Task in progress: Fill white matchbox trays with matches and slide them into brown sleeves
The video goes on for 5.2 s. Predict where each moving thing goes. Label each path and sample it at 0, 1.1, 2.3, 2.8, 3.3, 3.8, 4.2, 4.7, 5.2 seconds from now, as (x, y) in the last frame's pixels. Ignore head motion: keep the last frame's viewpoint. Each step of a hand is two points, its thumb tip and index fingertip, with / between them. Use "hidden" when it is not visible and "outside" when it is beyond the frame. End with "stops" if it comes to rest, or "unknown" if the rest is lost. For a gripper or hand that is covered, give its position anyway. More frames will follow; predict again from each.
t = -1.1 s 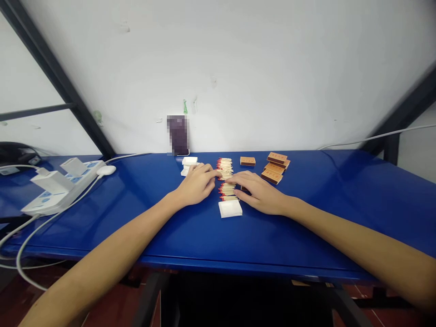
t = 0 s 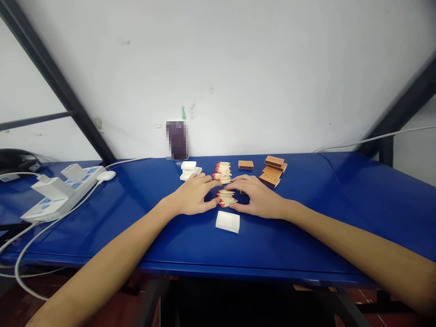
white matchbox tray: (228, 222) (228, 222) (230, 209) (229, 209) (232, 211) (230, 205) (229, 209) (228, 212) (227, 212)
bunch of red-tipped matches: (227, 198) (227, 195) (233, 195) (237, 195) (234, 207) (230, 205) (229, 206) stops
left hand: (219, 199)/(223, 186) (224, 200)/(223, 198) (226, 217)/(215, 207) (232, 219)/(216, 210) (235, 221)/(220, 209) (228, 216)/(224, 201) (231, 212)/(222, 203) (232, 210)/(225, 207) (235, 219)/(221, 209)
right hand: (229, 205)/(224, 191) (230, 199)/(223, 197) (232, 197)/(231, 199) (239, 196)/(237, 198) (236, 209)/(233, 214) (239, 205)/(233, 206) (244, 208)/(241, 210) (238, 209)/(235, 211) (242, 207)/(233, 211)

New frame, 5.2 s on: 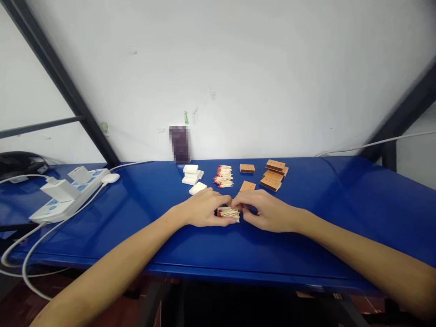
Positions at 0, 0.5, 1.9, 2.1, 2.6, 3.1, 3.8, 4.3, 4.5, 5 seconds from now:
left hand: (236, 223)/(223, 213) (232, 220)/(225, 208) (235, 221)/(232, 211) (237, 221)/(234, 214) (236, 224)/(237, 217) (236, 225)/(228, 211) (230, 225)/(218, 208) (232, 225)/(219, 210) (232, 226)/(219, 210) (231, 225)/(236, 201)
right hand: (244, 211)/(234, 215) (246, 197)/(236, 197) (237, 203)/(232, 203) (239, 203)/(232, 204) (240, 203)/(236, 207) (240, 202)/(236, 206) (237, 201)/(231, 204) (231, 211)/(226, 216) (240, 200)/(233, 202) (240, 202)/(239, 204)

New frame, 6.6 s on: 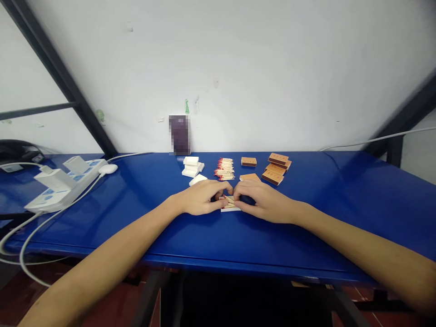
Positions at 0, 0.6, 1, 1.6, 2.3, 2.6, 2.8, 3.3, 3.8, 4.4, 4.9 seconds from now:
white matchbox tray: (230, 205) (230, 205) (230, 204) (230, 194) (231, 195) (231, 193) (231, 195) (226, 204) (245, 170) hidden hidden
bunch of red-tipped matches: (230, 203) (229, 203) (230, 203) (230, 192) (230, 194) (231, 192) (231, 194) hidden hidden hidden hidden
brown matchbox sleeve: (250, 179) (250, 179) (250, 180) (253, 189) (250, 193) (250, 192) (248, 193) (236, 203) (253, 168) (247, 158) (248, 156)
left hand: (228, 204)/(230, 199) (228, 214)/(224, 203) (229, 212)/(230, 201) (229, 202)/(234, 194) (230, 201)/(232, 195) (230, 200)/(236, 195) (232, 203)/(237, 193) (238, 224)/(234, 192) (228, 186)/(229, 172) (231, 206)/(234, 205) (231, 196)/(233, 194)
right hand: (236, 202)/(238, 206) (236, 202)/(236, 208) (254, 188)/(243, 186) (249, 195)/(239, 185) (249, 201)/(238, 191) (247, 199)/(237, 190) (247, 201)/(237, 191) (235, 216)/(227, 207) (249, 177)/(241, 169) (246, 157)/(244, 152) (269, 183)/(268, 183)

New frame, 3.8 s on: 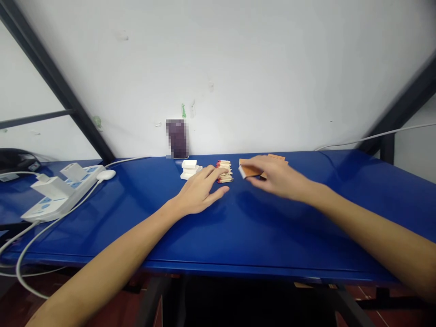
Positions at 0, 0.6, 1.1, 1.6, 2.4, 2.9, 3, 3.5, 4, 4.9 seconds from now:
brown matchbox sleeve: (251, 170) (245, 160) stops
white matchbox tray: hidden hidden hidden (216, 199) (220, 204) (220, 204) (220, 204) (220, 204) (221, 206) (228, 209)
left hand: (226, 188)/(227, 175) (230, 208)/(233, 207) (230, 199)/(232, 196) (215, 179)/(220, 184) (213, 181)/(218, 181) (215, 187)/(220, 182) (214, 187)/(221, 182) (220, 191)/(223, 182) (226, 203)/(213, 199) (220, 192)/(219, 190)
right hand: (247, 178)/(239, 171) (244, 158)/(241, 154) (268, 184)/(266, 184) (242, 179)/(242, 182) (235, 189)/(226, 188) (235, 190)/(227, 189) (235, 190)/(227, 190) (231, 197)/(224, 190) (230, 190)/(229, 195) (234, 189)/(228, 187)

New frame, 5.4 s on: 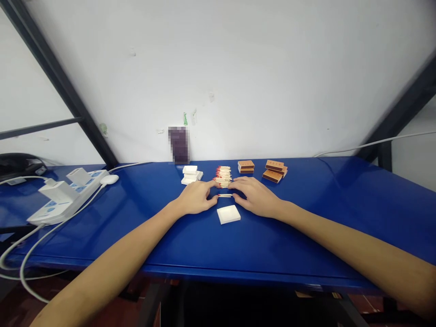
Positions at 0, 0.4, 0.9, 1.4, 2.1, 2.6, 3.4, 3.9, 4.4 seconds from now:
left hand: (217, 197)/(220, 189) (217, 197)/(219, 190) (212, 197)/(220, 193) (214, 198)/(221, 192) (220, 198)/(221, 198) (209, 190)/(216, 185) (214, 191)/(218, 185) stops
right hand: (234, 194)/(227, 191) (234, 195)/(226, 194) (233, 196)/(224, 193) (233, 197)/(223, 195) (233, 194)/(226, 193) (235, 194)/(233, 199) (233, 194)/(232, 198) (232, 194)/(227, 195) (232, 196)/(222, 192)

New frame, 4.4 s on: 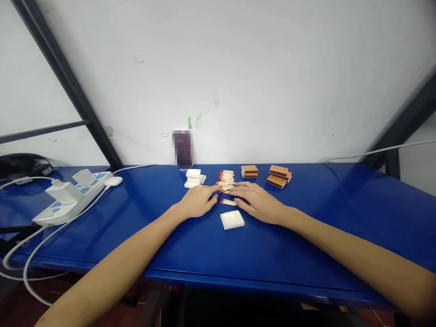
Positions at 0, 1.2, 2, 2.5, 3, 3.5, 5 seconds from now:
left hand: (216, 196)/(222, 191) (216, 195)/(220, 194) (218, 196)/(223, 195) (222, 198)/(224, 197) (229, 202)/(226, 202) (229, 205)/(224, 206) (237, 229)/(223, 215)
right hand: (235, 200)/(225, 197) (237, 196)/(229, 199) (235, 198)/(231, 202) (234, 203)/(227, 202) (233, 204)/(229, 203) (233, 205)/(230, 206) (236, 202)/(226, 196)

